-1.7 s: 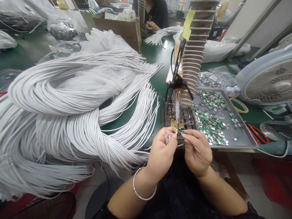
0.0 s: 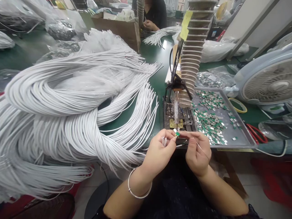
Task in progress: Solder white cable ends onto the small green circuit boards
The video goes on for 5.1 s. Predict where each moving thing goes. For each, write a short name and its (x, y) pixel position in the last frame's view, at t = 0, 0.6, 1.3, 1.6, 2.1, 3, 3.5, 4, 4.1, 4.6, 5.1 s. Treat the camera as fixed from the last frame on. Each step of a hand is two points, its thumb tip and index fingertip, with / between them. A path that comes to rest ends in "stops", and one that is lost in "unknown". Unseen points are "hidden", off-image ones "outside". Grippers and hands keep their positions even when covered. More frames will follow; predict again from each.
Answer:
thin solder wire: (199, 146) (196, 145) (195, 145) (198, 150) (223, 131) (207, 141) (204, 146) (201, 141) (201, 141) (198, 147) (194, 147)
small bunch of white cables: (165, 141) (165, 138) (164, 139) (165, 145) (168, 145) (168, 138) (169, 138) (171, 140) (171, 140) (168, 139) (169, 138)
small green circuit board: (177, 133) (176, 129) (175, 129) (178, 136) (185, 138) hidden hidden hidden hidden hidden hidden
small green circuit board: hidden hidden hidden hidden hidden (188, 133) (182, 137) (180, 136) (180, 136) (178, 133) (178, 131)
left hand: (176, 138)/(174, 142) (176, 134)/(174, 138) (176, 134)/(174, 138) (175, 139)/(176, 146) (181, 145)/(175, 148) (174, 137)/(173, 140) (177, 136)/(175, 140) (179, 137)/(175, 143) (179, 137)/(175, 143) (175, 136)/(174, 140) (176, 134)/(173, 139)
right hand: (190, 140)/(188, 132) (185, 138)/(180, 135) (184, 138)/(179, 136) (188, 143)/(183, 140) (210, 126)/(206, 123) (193, 133)/(189, 132) (187, 142)/(183, 142) (185, 137)/(182, 137) (185, 138)/(182, 137) (192, 144)/(188, 133) (187, 140)/(180, 137)

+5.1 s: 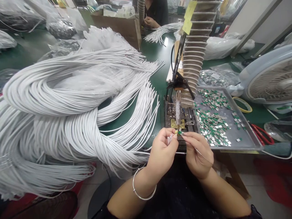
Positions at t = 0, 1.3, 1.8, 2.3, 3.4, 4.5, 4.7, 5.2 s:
thin solder wire: (196, 149) (195, 150) (199, 151) (201, 147) (197, 146) (224, 137) (220, 130) (218, 131)
small green circuit board: (180, 132) (180, 132) (180, 136) (180, 133) (176, 128) (187, 137) stops
right hand: (188, 142)/(182, 139) (187, 142)/(180, 138) (187, 139)/(182, 137) (192, 142)/(188, 132) (187, 139)/(181, 136) (208, 130)/(203, 126) (205, 125)/(201, 122) (205, 127)/(199, 125)

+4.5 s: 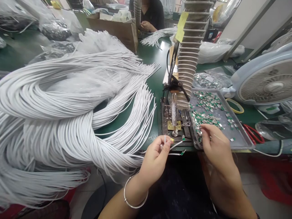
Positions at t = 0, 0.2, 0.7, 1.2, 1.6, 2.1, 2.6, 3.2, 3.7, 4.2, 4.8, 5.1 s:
thin solder wire: (218, 137) (215, 130) (213, 132) (199, 144) (197, 142) (195, 146) (193, 152) stops
small green circuit board: hidden hidden (196, 124) (177, 140) (177, 138) (176, 137) (175, 135) stops
right hand: (203, 131)/(198, 127) (200, 126)/(197, 123) (200, 128)/(195, 127) (182, 140)/(180, 141) (181, 140)/(180, 141) (187, 143)/(181, 137) (185, 145)/(179, 142) (184, 145)/(177, 143) (183, 143)/(177, 140) stops

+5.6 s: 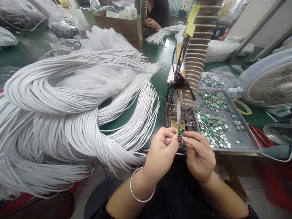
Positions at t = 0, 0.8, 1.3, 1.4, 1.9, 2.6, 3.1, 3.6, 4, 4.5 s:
thin solder wire: (197, 151) (199, 151) (198, 153) (200, 150) (199, 148) (197, 146) (199, 152) (224, 140) (217, 132) (215, 140)
small bunch of white cables: (168, 141) (168, 148) (169, 147) (168, 147) (168, 142) (167, 141) (168, 147) (169, 148) (168, 144) (171, 144)
small green circuit board: (181, 133) (181, 143) (181, 138) (180, 138) (178, 131) (178, 129) (180, 139) (187, 144) (188, 144) (190, 148)
left hand: (177, 135)/(175, 140) (178, 142)/(176, 147) (179, 143)/(177, 147) (179, 143)/(176, 147) (178, 138)/(176, 141) (177, 136)/(177, 139) (176, 142)/(178, 147) (177, 144)/(176, 146) (174, 140)/(174, 142) (179, 143)/(175, 144)
right hand: (188, 144)/(182, 139) (186, 142)/(181, 141) (189, 145)/(184, 135) (192, 145)/(190, 132) (189, 142)/(183, 139) (187, 141)/(181, 137) (190, 146)/(184, 143) (209, 132)/(205, 128) (204, 127)/(201, 125) (198, 138)/(196, 135)

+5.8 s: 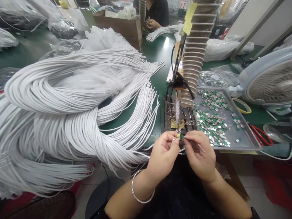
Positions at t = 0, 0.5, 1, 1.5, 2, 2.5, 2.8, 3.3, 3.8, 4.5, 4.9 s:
thin solder wire: (202, 148) (200, 154) (196, 150) (195, 150) (195, 150) (198, 150) (197, 149) (201, 146) (196, 145) stops
small bunch of white cables: (173, 141) (171, 139) (172, 137) (170, 136) (170, 136) (167, 140) (168, 141) (169, 140) (168, 138) stops
small green circuit board: (182, 136) (180, 134) (180, 132) (180, 131) (180, 131) (179, 135) (180, 137) (180, 133) (178, 130) stops
left hand: (182, 139)/(176, 145) (179, 135)/(175, 140) (180, 135)/(176, 137) (178, 134)/(175, 136) (177, 133)/(175, 137) (176, 136)/(174, 141) (177, 138)/(178, 142) (179, 138)/(176, 142) (178, 135)/(175, 139) stops
right hand: (187, 141)/(184, 139) (192, 148)/(187, 141) (189, 143)/(182, 140) (186, 142)/(179, 137) (185, 141)/(180, 137) (188, 142)/(182, 136) (186, 139)/(181, 138) (191, 141)/(187, 132) (186, 140)/(180, 137) stops

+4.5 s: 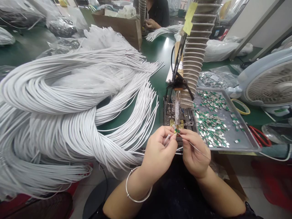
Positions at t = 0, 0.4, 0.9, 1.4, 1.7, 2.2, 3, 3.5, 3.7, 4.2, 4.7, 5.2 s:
thin solder wire: (194, 147) (194, 147) (207, 149) (223, 146) (217, 130) (213, 129) (213, 144) (207, 150) (205, 153) (202, 153) (201, 161) (200, 159)
small bunch of white cables: (167, 140) (166, 141) (168, 150) (167, 148) (167, 146) (167, 143) (167, 143) (168, 144) (168, 144) (168, 146) (166, 142) (167, 141)
small green circuit board: (176, 130) (176, 130) (179, 143) (180, 139) hidden hidden hidden hidden hidden hidden hidden hidden
small green circuit board: hidden hidden hidden hidden hidden hidden (194, 133) (186, 138) (182, 139) (181, 139) (178, 135) (179, 134)
left hand: (177, 136)/(174, 140) (176, 136)/(174, 140) (175, 145)/(177, 151) (173, 143)/(177, 148) (173, 141)/(175, 146) (174, 139)/(173, 142) (175, 137)/(173, 141) (178, 138)/(177, 143) (181, 139)/(177, 144) (178, 141)/(176, 146) (176, 138)/(174, 141) (177, 137)/(174, 141)
right hand: (184, 140)/(179, 137) (184, 141)/(179, 138) (204, 144)/(196, 143) (208, 136)/(201, 131) (202, 123)/(200, 122) (201, 121)/(199, 120) (199, 135)/(197, 135) (190, 143)/(190, 143) (188, 143)/(187, 142) (186, 144)/(185, 142) (189, 149)/(187, 139) (187, 148)/(181, 142)

